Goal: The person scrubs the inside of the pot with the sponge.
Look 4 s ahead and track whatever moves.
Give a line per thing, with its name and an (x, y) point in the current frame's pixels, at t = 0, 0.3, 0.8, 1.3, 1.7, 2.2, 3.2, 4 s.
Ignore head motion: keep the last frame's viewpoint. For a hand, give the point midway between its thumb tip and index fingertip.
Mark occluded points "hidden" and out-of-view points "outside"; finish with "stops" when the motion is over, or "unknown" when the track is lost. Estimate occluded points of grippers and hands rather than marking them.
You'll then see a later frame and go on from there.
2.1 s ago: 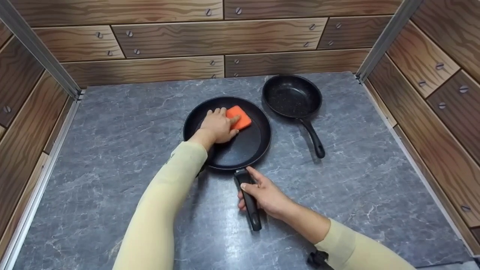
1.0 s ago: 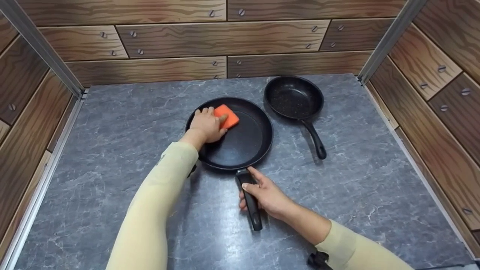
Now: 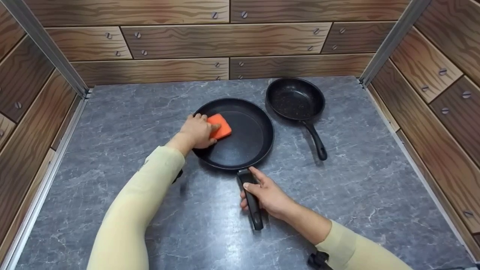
orange sponge: (217, 126) (217, 130) (218, 136) (221, 145) (225, 149) (235, 152) (253, 141) (248, 131)
left hand: (226, 138) (227, 141) (227, 147) (229, 155) (232, 160) (241, 164) (259, 151) (255, 142)

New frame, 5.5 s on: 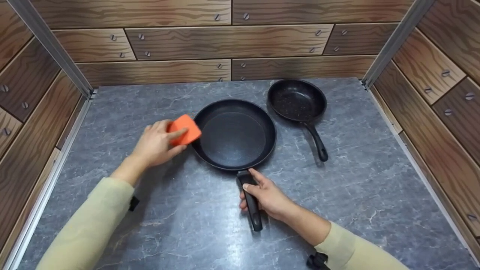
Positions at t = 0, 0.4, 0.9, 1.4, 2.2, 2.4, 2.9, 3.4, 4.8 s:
orange sponge: (184, 130) (163, 138) (155, 145) (152, 147) stops
large black frying pan: (233, 135) (233, 135) (233, 135) (233, 135) (233, 135) (233, 135) (233, 135) (233, 135) (219, 123)
left hand: (196, 141) (176, 148) (167, 153) (164, 155) (196, 154) (204, 155) (216, 162) (219, 169) (202, 154)
right hand: (254, 179) (254, 179) (253, 179) (254, 179) (261, 177) (272, 169) (281, 154) (277, 161) (260, 151)

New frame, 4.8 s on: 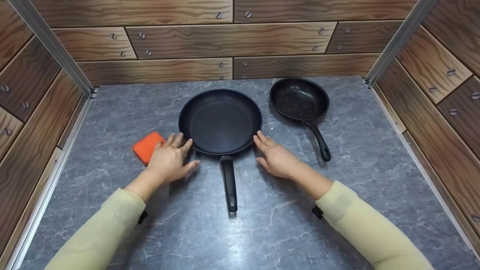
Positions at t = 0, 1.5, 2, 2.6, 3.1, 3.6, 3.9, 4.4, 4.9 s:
large black frying pan: (221, 123) (189, 109) (185, 106) stops
left hand: (204, 154) (173, 135) (169, 131) (171, 128) (220, 112) (269, 111) unknown
right hand: (262, 151) (229, 136) (225, 132) (229, 128) (279, 109) (318, 107) (325, 112) (322, 117) (323, 118)

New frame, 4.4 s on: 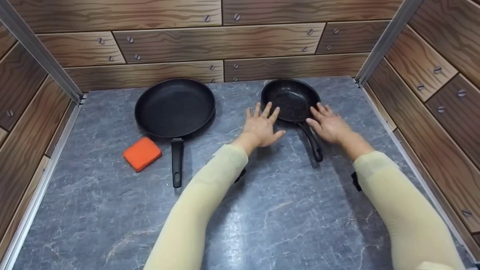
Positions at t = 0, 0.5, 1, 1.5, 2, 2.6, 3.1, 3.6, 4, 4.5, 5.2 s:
small speckled black frying pan: (290, 100) (291, 101) (288, 102) (279, 108) (272, 115) (263, 124) (256, 131) (249, 137) (245, 141) stops
right hand: (314, 118) (315, 118) (311, 122) (304, 127) unknown

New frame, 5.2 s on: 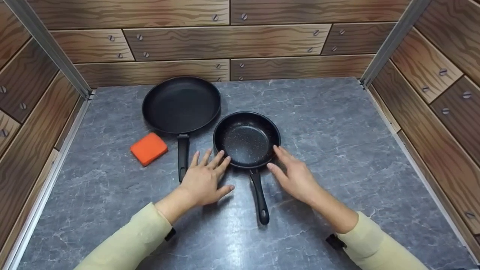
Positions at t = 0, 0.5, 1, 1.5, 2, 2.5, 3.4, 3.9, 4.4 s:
orange sponge: (149, 149) (149, 149) (149, 149) (149, 149) (149, 149) (150, 147) (149, 138) (182, 128) (218, 134)
right hand: (277, 158) (275, 166) (267, 174) (263, 180) stops

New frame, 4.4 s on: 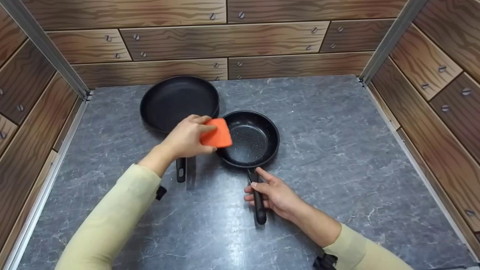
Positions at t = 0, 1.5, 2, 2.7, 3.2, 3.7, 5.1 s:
orange sponge: (215, 133) (230, 153) (236, 156) (245, 158) (259, 157) (261, 156) (269, 144)
left hand: (224, 141) (239, 160) (247, 164) (255, 163) (268, 161) (268, 161) (279, 150)

